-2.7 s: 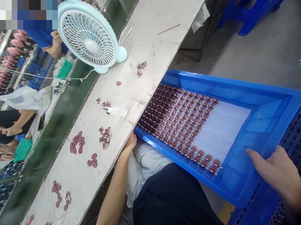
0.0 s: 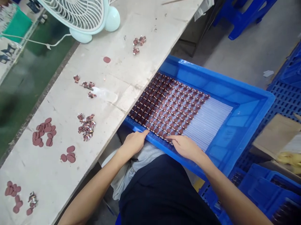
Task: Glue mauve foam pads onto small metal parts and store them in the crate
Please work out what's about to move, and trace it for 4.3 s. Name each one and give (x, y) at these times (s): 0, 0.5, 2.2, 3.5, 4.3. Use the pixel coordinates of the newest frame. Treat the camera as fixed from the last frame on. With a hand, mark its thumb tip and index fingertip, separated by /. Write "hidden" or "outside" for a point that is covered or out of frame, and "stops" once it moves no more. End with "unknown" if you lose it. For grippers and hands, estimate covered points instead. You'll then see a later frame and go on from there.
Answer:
translucent glue bottle: (105, 94) (105, 94) (105, 94) (69, 148) (62, 154)
mauve oval foam pad: (71, 149) (71, 149) (71, 149) (86, 163) (87, 164)
left hand: (142, 137)/(148, 132) (141, 137)/(148, 132) (112, 169)/(116, 160) (76, 169)/(78, 156) (78, 170)/(79, 159)
right hand: (174, 140)/(166, 138) (182, 145)/(175, 147) (106, 93)/(98, 103) (55, 155)/(69, 145) (48, 162)/(63, 150)

